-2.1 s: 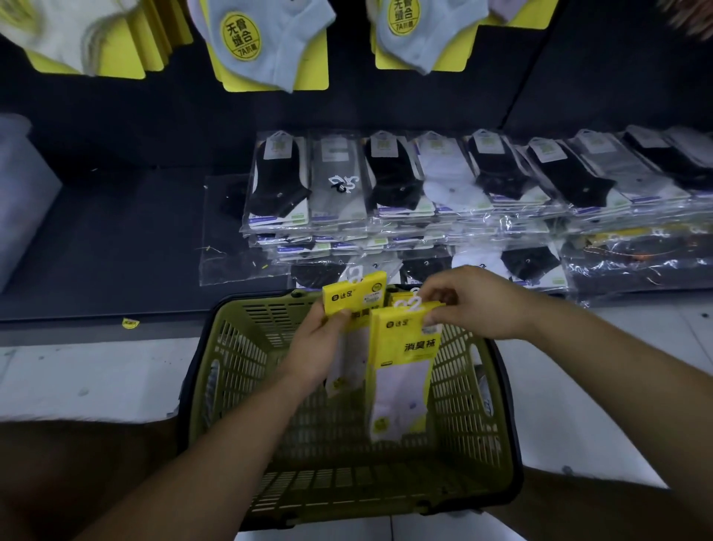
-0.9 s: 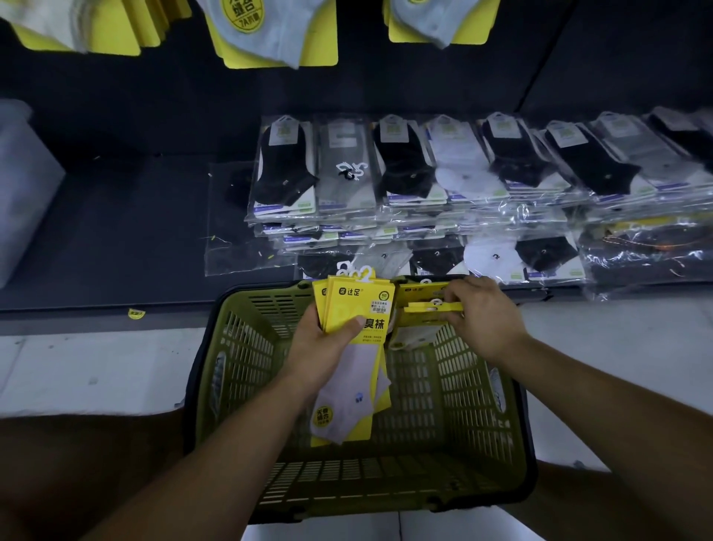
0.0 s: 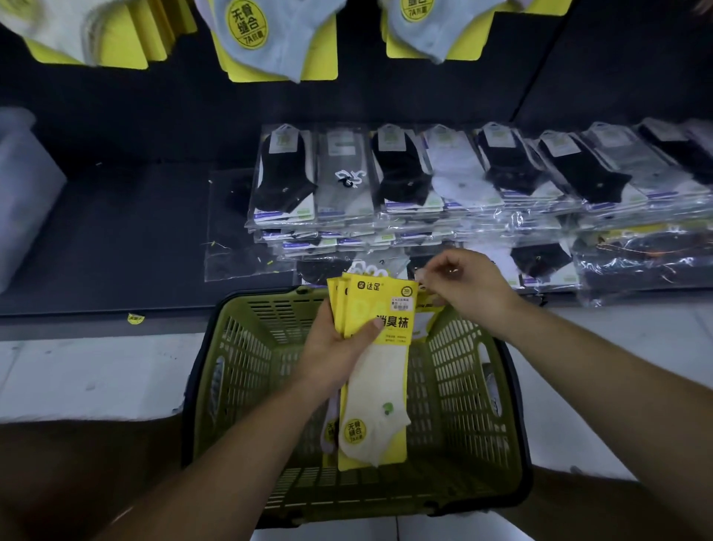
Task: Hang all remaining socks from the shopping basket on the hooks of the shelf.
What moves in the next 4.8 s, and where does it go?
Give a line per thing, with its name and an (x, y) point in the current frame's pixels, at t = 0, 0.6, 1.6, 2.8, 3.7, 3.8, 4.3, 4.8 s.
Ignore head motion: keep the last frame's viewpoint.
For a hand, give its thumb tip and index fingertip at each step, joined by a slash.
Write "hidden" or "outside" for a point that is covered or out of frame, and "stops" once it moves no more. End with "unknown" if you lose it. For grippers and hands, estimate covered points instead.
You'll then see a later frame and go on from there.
white sock pack with butterfly motif: (423, 321) (414, 319) (418, 289) outside outside stops
cream sock pack with green motif: (375, 374) (363, 369) (347, 281) (305, 2) outside (339, 1) outside outside
lilac sock pack on yellow card: (330, 424) (321, 418) (309, 342) hidden hidden hidden hidden hidden
left hand: (377, 324)/(360, 302) (362, 320)/(346, 298) (372, 181)/(350, 153) outside outside outside outside outside
right hand: (417, 276)/(425, 276) (435, 301)/(438, 282) (460, 141)/(439, 147) outside outside outside outside outside

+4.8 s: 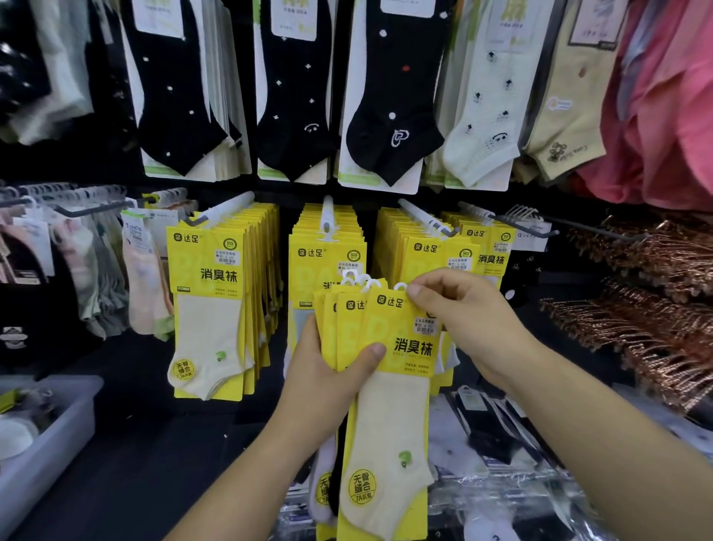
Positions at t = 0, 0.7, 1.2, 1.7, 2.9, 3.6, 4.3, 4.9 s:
cream sock pack with green motif: (390, 413) (254, 370) (216, 320) (190, 277) hidden hidden hidden hidden
black sock pack on yellow card: hidden (173, 444) (109, 453) (161, 437) (206, 321) stops
lilac sock pack on yellow card: hidden (95, 529) outside (54, 528) (119, 447) (363, 422) (437, 325) (439, 279)
grey sock pack with red motif: hidden hidden hidden hidden hidden (277, 457) (338, 413) (364, 421)
left hand: (380, 347)/(356, 311) (176, 364)/(165, 338) (82, 368)/(79, 340) (125, 342)/(124, 322) (132, 345)/(126, 329) (319, 340)/(328, 311) (339, 320)/(342, 302) (364, 334)/(359, 307)
right hand: (409, 286)/(405, 293) (260, 238)/(255, 252) (206, 215)/(192, 226) (155, 296)/(198, 316) (211, 257)/(233, 260) (401, 304)/(391, 309) (466, 252)/(469, 253) (399, 297)/(406, 306)

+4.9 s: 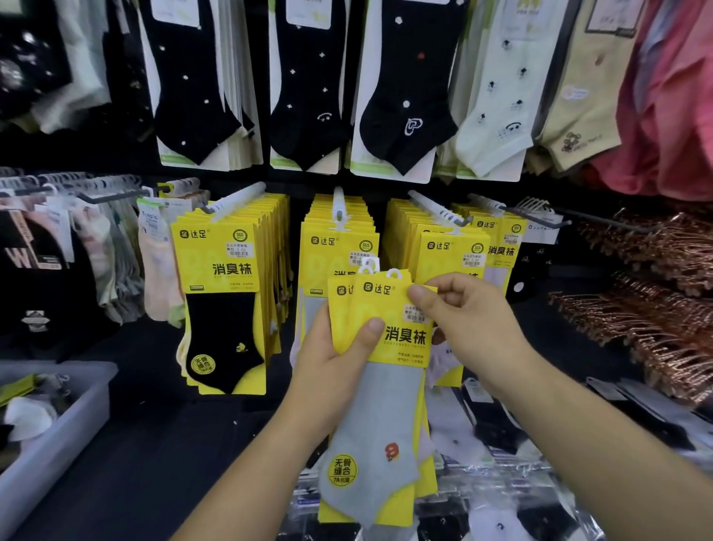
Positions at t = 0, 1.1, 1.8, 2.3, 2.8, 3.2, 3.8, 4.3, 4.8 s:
grey sock pack with red motif: (379, 399) (456, 322) (457, 255) (457, 255) (457, 255) hidden hidden hidden hidden
lilac sock pack on yellow card: hidden (376, 384) (401, 381) (434, 384) (423, 385) (448, 330) (455, 324) hidden hidden
black sock pack on yellow card: hidden (333, 448) (346, 424) (369, 400) (366, 401) (366, 387) (381, 394) (438, 351) (449, 327)
left hand: (377, 320)/(370, 294) (363, 316)/(366, 297) (380, 320)/(376, 297) (399, 336)/(385, 311) (399, 346)/(387, 316) (381, 327)/(378, 304) (380, 331)/(394, 312) (451, 288)/(459, 275) (447, 277)/(425, 271)
right hand: (411, 285)/(417, 294) (476, 230)/(481, 230) (437, 282)/(436, 290) (458, 277)/(459, 285) (443, 276)/(442, 283) (480, 220)/(475, 233) (453, 268)/(453, 281) (482, 244)/(481, 254) (470, 234)/(467, 235)

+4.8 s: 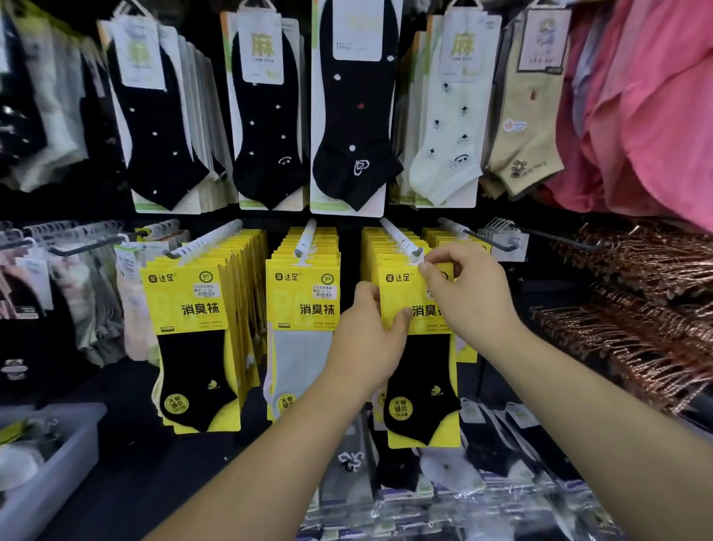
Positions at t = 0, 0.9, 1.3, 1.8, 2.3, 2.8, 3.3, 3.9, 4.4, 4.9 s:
black sock pack on yellow card: (419, 351) (410, 341) (413, 341) (407, 340) (416, 333) stops
left hand: (408, 304)/(388, 299) (402, 298)/(381, 282) (408, 259)/(390, 253) (397, 268)/(385, 264) (285, 324)/(281, 314) (294, 274)/(289, 266) (300, 285)/(291, 273) (210, 346)/(207, 349) (189, 331)/(194, 311) (190, 284)/(186, 271)
right hand: (424, 262)/(421, 263) (423, 310)/(420, 286) (428, 273)/(436, 252) (422, 277)/(427, 258) (347, 327)/(355, 295) (315, 278)/(319, 259) (319, 287)/(323, 270) (273, 364)/(269, 345) (212, 327)/(227, 299) (207, 281)/(220, 262)

